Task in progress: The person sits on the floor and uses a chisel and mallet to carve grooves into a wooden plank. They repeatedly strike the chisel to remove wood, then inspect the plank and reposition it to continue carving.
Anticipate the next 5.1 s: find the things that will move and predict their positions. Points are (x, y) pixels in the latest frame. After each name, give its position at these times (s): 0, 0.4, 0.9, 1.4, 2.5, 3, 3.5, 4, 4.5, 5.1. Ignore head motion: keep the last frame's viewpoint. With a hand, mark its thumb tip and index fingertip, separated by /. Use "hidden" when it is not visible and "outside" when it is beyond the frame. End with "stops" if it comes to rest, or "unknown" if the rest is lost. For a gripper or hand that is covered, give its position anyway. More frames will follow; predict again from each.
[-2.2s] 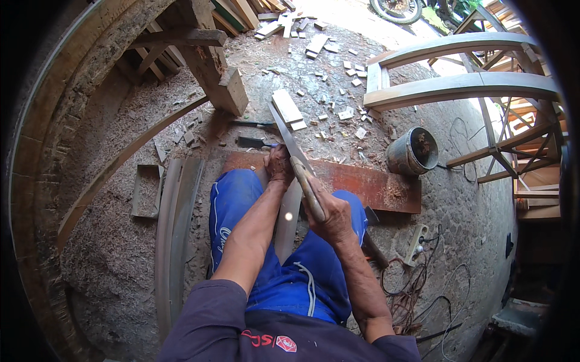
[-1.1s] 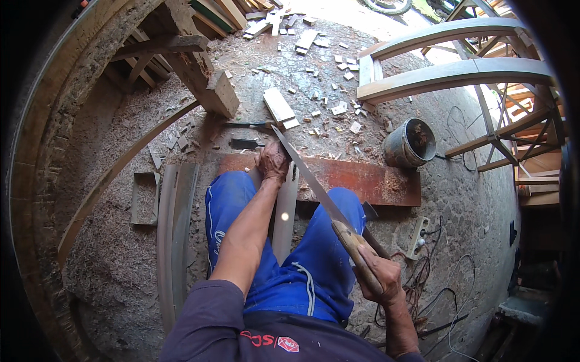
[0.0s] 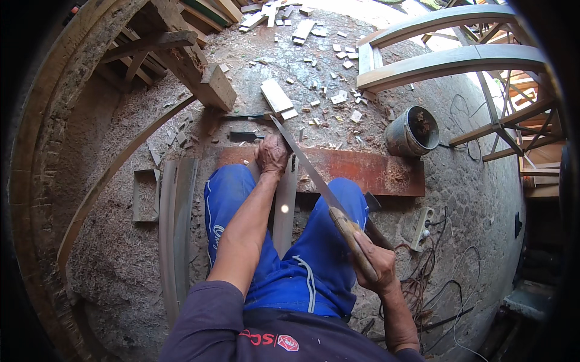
hand saw with wooden handle: (322, 188) (352, 160) (376, 163) stops
wide chisel with purple handle: (249, 137) (249, 137) (249, 137) (249, 137) (258, 134) (257, 151) (257, 216) (250, 218) (249, 214) (242, 205)
wooden piece with tenon end: (280, 143) (287, 151) (252, 167) (214, 188) (232, 195) (247, 205) (253, 197) stops
left hand: (284, 140)/(283, 142) (294, 156)/(275, 133) (259, 185)/(245, 155) (223, 186)/(216, 183) (243, 204)/(228, 187) (250, 220)/(236, 209) (253, 213)/(239, 200) stops
right hand: (354, 252)/(358, 230) (369, 217)/(367, 201) (382, 215)/(371, 202) (298, 151)/(295, 146) (271, 138)/(272, 138) (274, 173)/(282, 166) (285, 229)/(286, 211) (278, 229)/(278, 215) (280, 222)/(279, 212) (272, 211)/(271, 202)

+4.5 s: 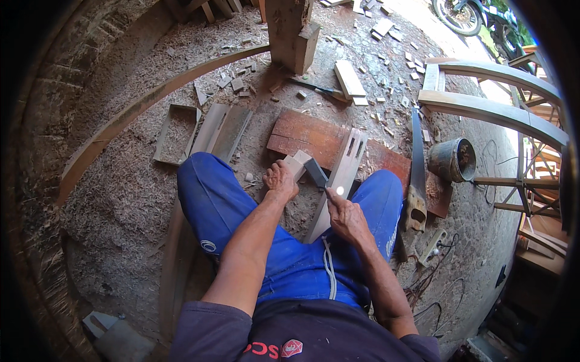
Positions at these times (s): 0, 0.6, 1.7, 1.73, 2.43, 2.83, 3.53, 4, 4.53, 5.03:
wide chisel with purple handle: (324, 186) (319, 175) (324, 180) (323, 180) (321, 176) (320, 176) (318, 169) (337, 174) (328, 181) (326, 186)
left hand: (290, 183)/(279, 164) (289, 183)/(278, 162) (288, 183)/(278, 163) (289, 184)/(278, 163) (286, 177)/(276, 161) (287, 180)/(277, 162) (287, 172)/(277, 159) (290, 170)/(270, 157) (290, 186)/(271, 159) (294, 179)/(278, 160)
right hand: (331, 201)/(329, 190) (326, 187)/(323, 178) (330, 191)/(327, 182) (330, 190)/(327, 181) (325, 185)/(322, 174) (324, 183)/(321, 176) (324, 180)/(321, 168) (336, 189)/(339, 175) (328, 204)/(334, 186) (329, 205)/(332, 188)

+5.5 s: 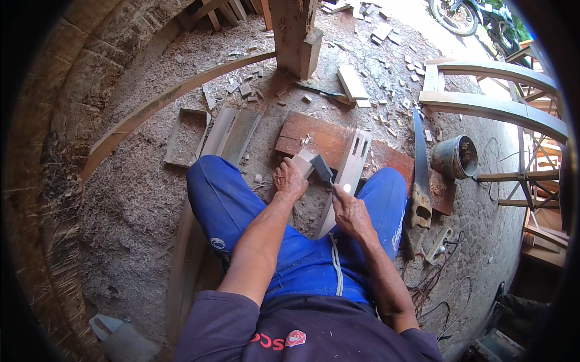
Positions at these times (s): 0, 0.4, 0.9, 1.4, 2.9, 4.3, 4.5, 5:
wide chisel with purple handle: (331, 184) (332, 185) (324, 168) (330, 180) (323, 168) (346, 150) (345, 153) (329, 182)
wooden piece with tenon end: (302, 165) (302, 167) (302, 163) (301, 165) (297, 164) (306, 152) (305, 154) (298, 166)
left hand: (303, 181)/(285, 160) (303, 184)/(286, 162) (297, 180)/(284, 160) (299, 182)/(286, 163) (296, 179)/(285, 160) (315, 164)/(306, 136) (308, 169)/(297, 145) (293, 179)/(285, 162)
right hand: (335, 198)/(335, 186) (338, 196)/(337, 186) (326, 181)/(325, 175) (336, 189)/(334, 181) (327, 177)/(323, 167) (343, 162)/(348, 152) (343, 167)/(349, 154) (332, 196)/(331, 183)

